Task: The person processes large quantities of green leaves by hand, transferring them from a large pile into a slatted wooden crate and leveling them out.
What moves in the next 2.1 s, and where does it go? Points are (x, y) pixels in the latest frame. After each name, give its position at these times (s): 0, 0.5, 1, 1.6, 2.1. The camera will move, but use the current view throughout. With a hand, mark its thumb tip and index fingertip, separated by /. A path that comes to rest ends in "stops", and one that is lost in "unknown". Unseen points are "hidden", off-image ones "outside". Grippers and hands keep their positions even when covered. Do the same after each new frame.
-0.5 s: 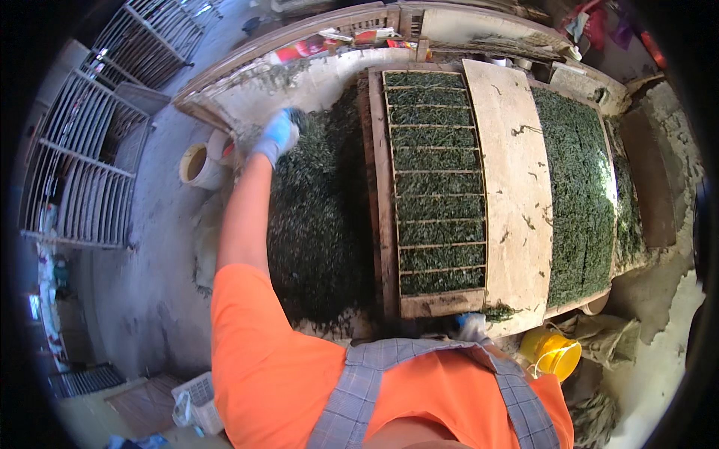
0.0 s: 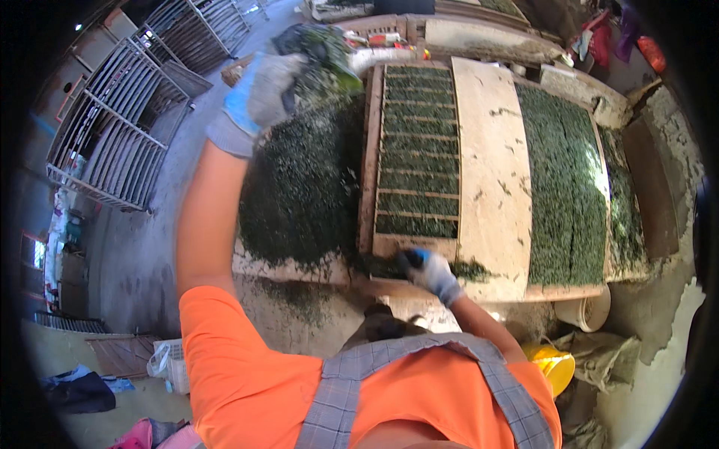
handful of green leaves: (317, 63) (428, 264) (418, 268) (393, 269) (393, 269)
left hand: (307, 80)/(318, 57) (400, 248)/(414, 241) (396, 292)/(407, 272) (336, 249)/(325, 242) (296, 215)/(295, 201)
right hand: (406, 262)/(407, 256) (445, 270)/(439, 256) (429, 291)/(426, 275) (415, 265)/(423, 265) (418, 279)/(426, 271)

